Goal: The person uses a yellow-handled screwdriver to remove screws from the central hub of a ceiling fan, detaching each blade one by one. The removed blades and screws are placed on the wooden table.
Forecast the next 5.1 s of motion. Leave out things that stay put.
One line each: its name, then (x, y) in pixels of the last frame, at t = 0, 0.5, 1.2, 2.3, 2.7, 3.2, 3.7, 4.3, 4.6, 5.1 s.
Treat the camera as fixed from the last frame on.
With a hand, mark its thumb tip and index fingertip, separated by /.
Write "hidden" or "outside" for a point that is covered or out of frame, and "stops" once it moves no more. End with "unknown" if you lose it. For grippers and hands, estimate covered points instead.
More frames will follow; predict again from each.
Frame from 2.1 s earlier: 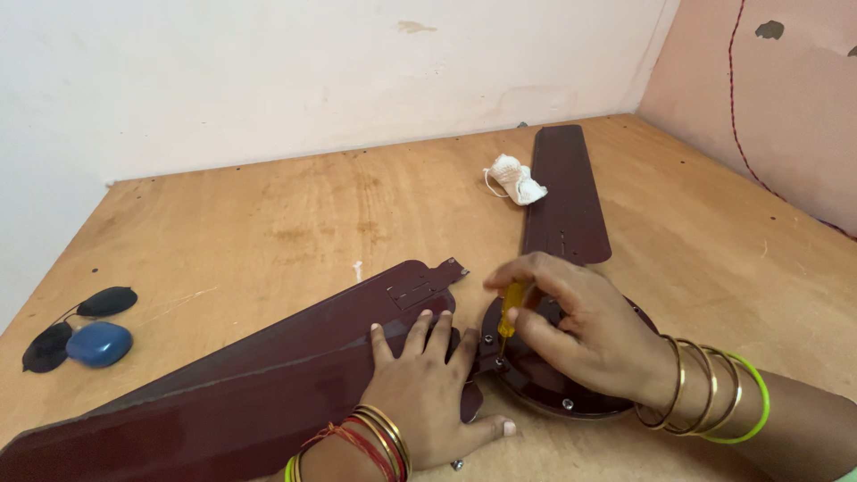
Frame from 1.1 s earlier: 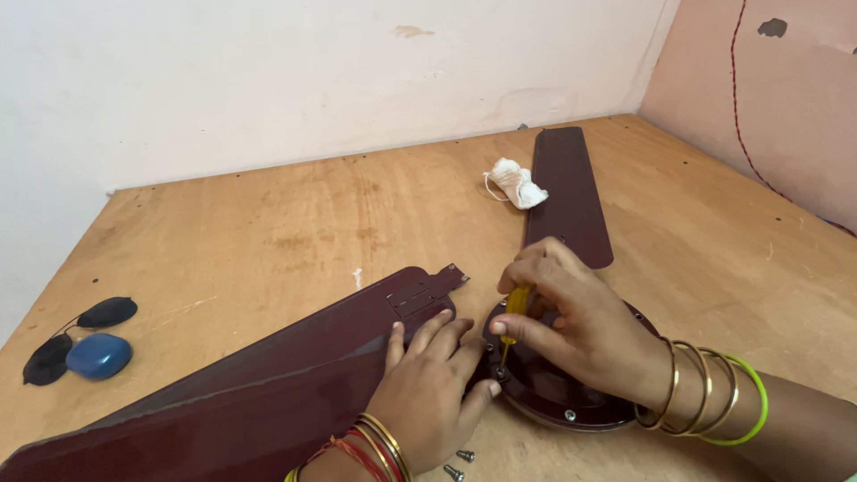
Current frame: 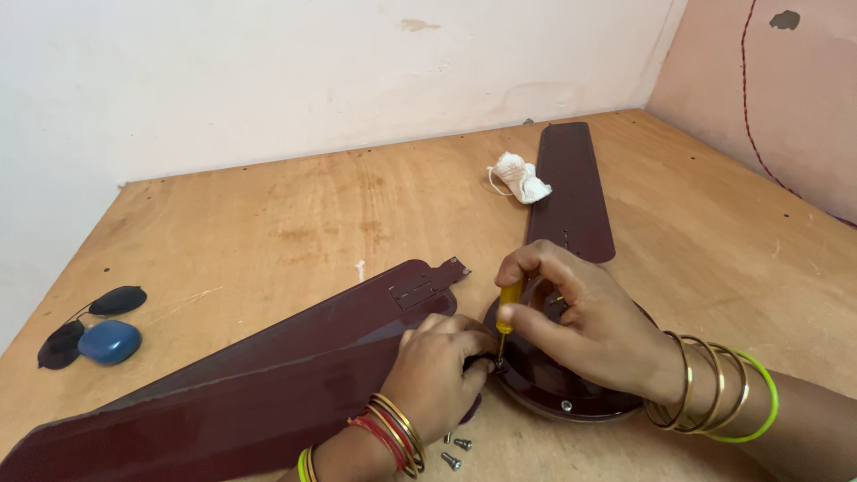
right hand: (517, 310)/(509, 286) (518, 305)/(508, 275) (508, 313)/(498, 283) (517, 309)/(495, 280) (521, 299)/(495, 268) (518, 305)/(494, 270) (511, 312)/(495, 280) (516, 304)/(497, 275) (511, 315)/(489, 280) (516, 314)/(490, 293)

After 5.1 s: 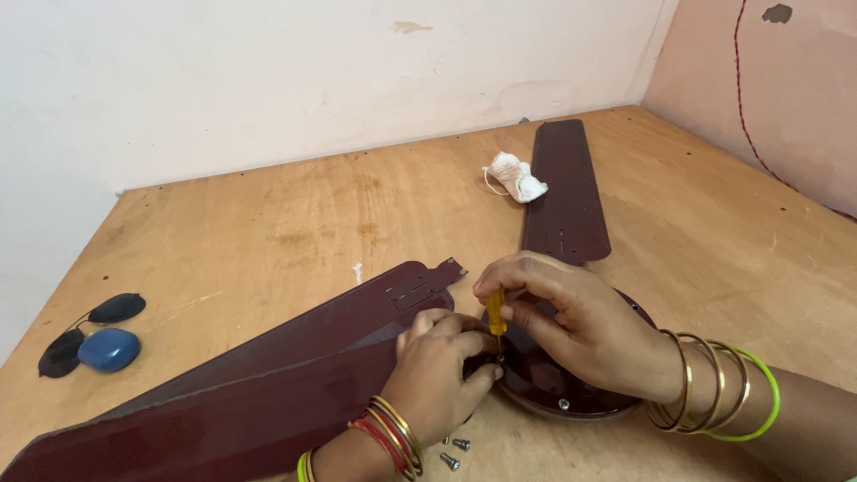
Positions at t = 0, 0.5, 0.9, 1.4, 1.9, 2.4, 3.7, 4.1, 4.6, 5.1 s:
yellow-handled screwdriver: (495, 315) (503, 288) (501, 302) (508, 286) (501, 289) (494, 294) stops
small silver screw: (499, 359) (476, 349) (468, 440) (485, 462) stops
left hand: (494, 373)/(493, 349) (480, 361)/(475, 343) (461, 446)/(466, 438) (447, 442)/(453, 408) (494, 443)/(453, 334) (496, 433)/(454, 337) (492, 433)/(459, 338) (493, 436)/(459, 338) (511, 440)/(460, 335) (501, 386)/(471, 326)
right hand: (509, 312)/(482, 291) (524, 287)/(514, 260) (517, 297)/(494, 268) (521, 282)/(503, 245) (516, 286)/(498, 250) (509, 295)/(489, 259) (491, 308)/(484, 282) (504, 298)/(494, 250) (494, 305)/(489, 271) (493, 298)/(480, 272)

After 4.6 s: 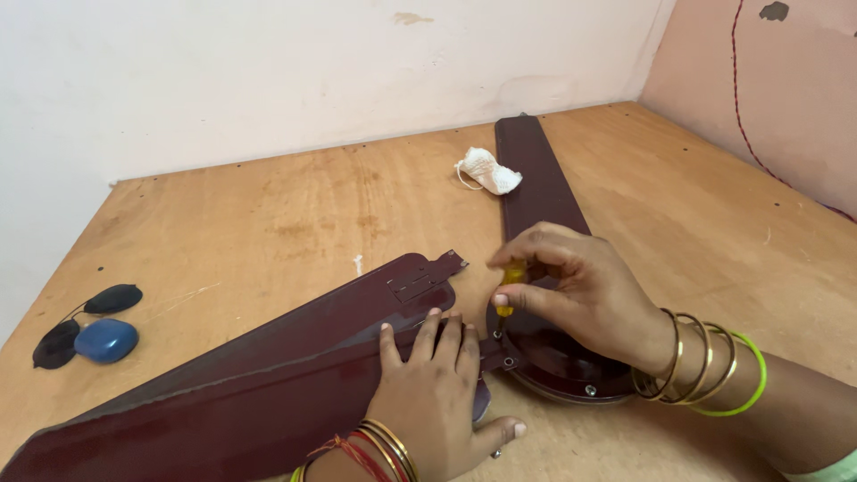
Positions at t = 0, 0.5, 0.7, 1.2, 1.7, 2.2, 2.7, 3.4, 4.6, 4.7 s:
yellow-handled screwdriver: (508, 291) (508, 289) (506, 282) (513, 281) (522, 294) (518, 292) (518, 291) (517, 288) (554, 460) (550, 439)
small silver screw: (497, 335) (497, 335) (497, 335) (497, 335) (510, 333) (516, 335) (514, 334) (519, 332) (512, 336) (511, 337)
left hand: (519, 428)/(466, 327) (509, 376)/(477, 317) (491, 341)/(476, 322) (483, 329)/(489, 318) (496, 343)/(501, 330) (497, 346)/(499, 335) (495, 346)/(498, 337) (496, 345)/(499, 327) (493, 344)/(498, 335) (493, 345)/(498, 338)
right hand: (503, 295)/(498, 262) (502, 289)/(489, 263) (519, 276)/(499, 241) (519, 277)/(505, 243) (510, 294)/(507, 277) (534, 285)/(514, 270) (537, 279)/(517, 257) (527, 287)/(515, 265) (562, 447)/(539, 448) outside/(560, 475)

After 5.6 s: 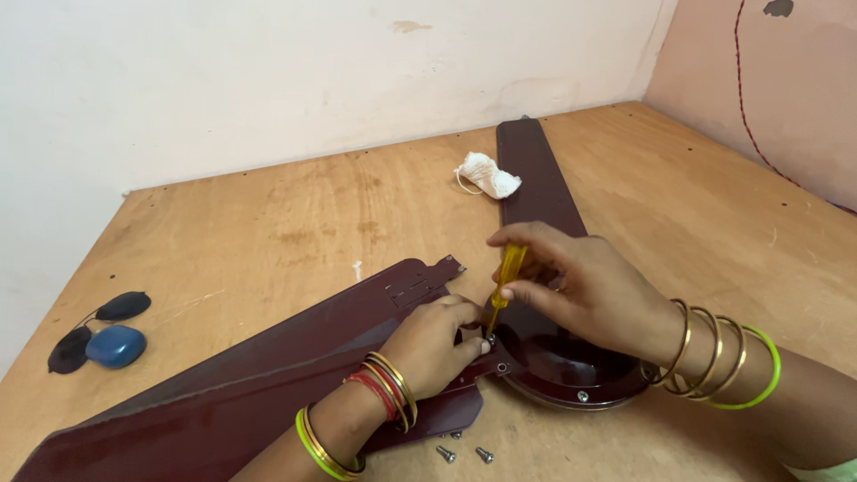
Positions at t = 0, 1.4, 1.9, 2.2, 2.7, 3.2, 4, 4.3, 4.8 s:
yellow-handled screwdriver: (505, 281) (495, 279) (500, 284) (497, 275) (495, 279) (494, 286) (500, 280) (518, 260) (537, 283)
left hand: (484, 346)/(486, 326) (485, 342)/(489, 325) (487, 340)/(489, 322) (483, 341)/(480, 326) (483, 341)/(487, 324) (484, 342)/(488, 326) (486, 338)/(485, 327) (470, 352)/(460, 344) (460, 456)/(455, 450)
right hand: (506, 294)/(495, 242) (496, 289)/(481, 236) (491, 282)/(484, 253) (509, 269)/(491, 241) (501, 278)/(488, 232) (503, 286)/(486, 254) (517, 276)/(498, 252) (541, 260)/(522, 230) (559, 281)/(536, 239)

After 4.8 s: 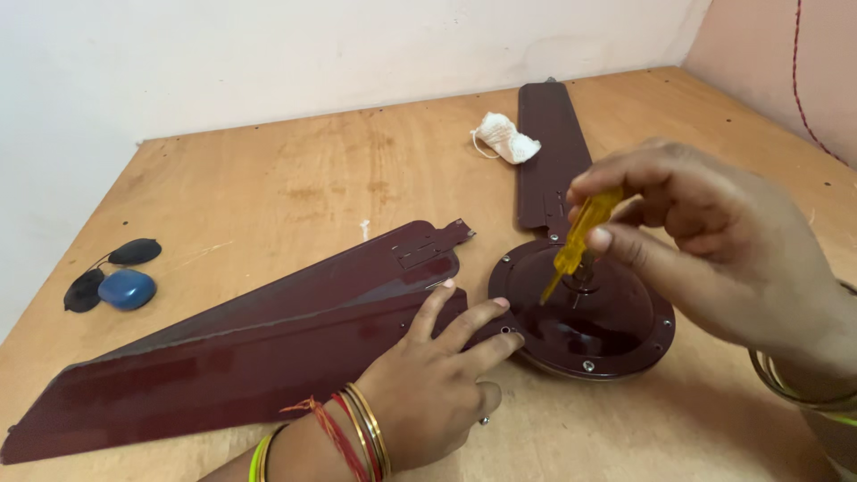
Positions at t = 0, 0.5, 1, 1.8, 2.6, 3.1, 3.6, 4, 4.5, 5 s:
yellow-handled screwdriver: (578, 241) (633, 298) (666, 311) (643, 310) (637, 301) (721, 238) (659, 267) (664, 269) (652, 274) (653, 283)
maroon fan blade: (248, 375) (286, 353) (354, 309) (374, 332) (370, 333) (315, 374) (273, 384) (236, 357) (247, 352) (283, 357)
round maroon fan motor hub: (580, 308) (580, 301) (581, 300) (584, 299) (585, 304) (592, 311) (596, 311) (598, 316) stops
left hand: (476, 420)/(470, 412) (517, 426)/(523, 376) (543, 390)/(550, 362) (540, 393)/(551, 360) (544, 395)/(560, 361) (471, 412)/(459, 280) (446, 409)/(450, 281) (431, 327)/(412, 231) (439, 320)/(415, 235) (500, 291)/(499, 262)
right hand: (605, 240)/(582, 191) (662, 297)/(650, 240) (698, 314)/(706, 258) (658, 322)/(655, 260) (645, 316)/(648, 244) (705, 258)/(693, 219) (631, 302)/(637, 254) (626, 298)/(640, 246) (601, 318)/(628, 262) (606, 321)/(621, 248)

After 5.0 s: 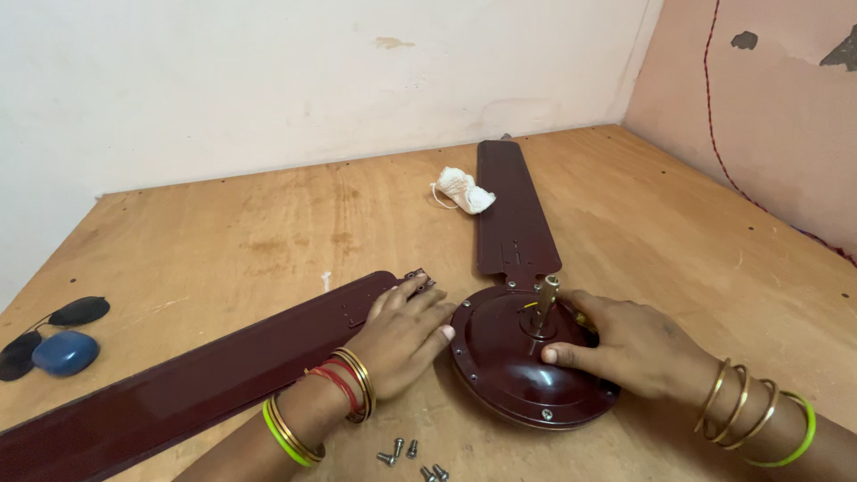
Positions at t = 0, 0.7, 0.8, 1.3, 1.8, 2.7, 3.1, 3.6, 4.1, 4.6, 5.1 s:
yellow-handled screwdriver: (584, 319) (583, 313) (585, 313) (587, 310) (610, 302) (587, 368) (594, 388) (600, 323) (577, 266) (487, 271) (490, 265)
maroon fan blade: (201, 379) (178, 389) stops
round maroon fan motor hub: (537, 355) (536, 357) (538, 358) (542, 366) (553, 366) (549, 380) (553, 383) (543, 332) (528, 313) stops
maroon fan blade: (513, 210) (488, 192) (482, 198) (447, 205) (344, 277) (282, 298) (273, 300) (207, 363) (202, 406) (216, 399) (217, 391)
left hand: (447, 329)/(449, 302) (467, 361)/(444, 332) (473, 364)/(445, 332) (483, 395)/(440, 351) (515, 456)/(476, 410) (390, 409)/(426, 291) (399, 399)/(426, 292) (419, 397)/(404, 296) (422, 403)/(400, 301) (445, 393)/(411, 295) (445, 392)/(409, 295)
right hand: (542, 355)/(559, 287) (551, 368)/(552, 296) (555, 367)/(550, 294) (577, 373)/(540, 294) (594, 344)/(557, 309) (576, 464)/(576, 321) (588, 464)/(582, 333) (599, 413)/(560, 288) (575, 285)/(557, 277) (488, 272)/(476, 251) (492, 262)/(482, 237)

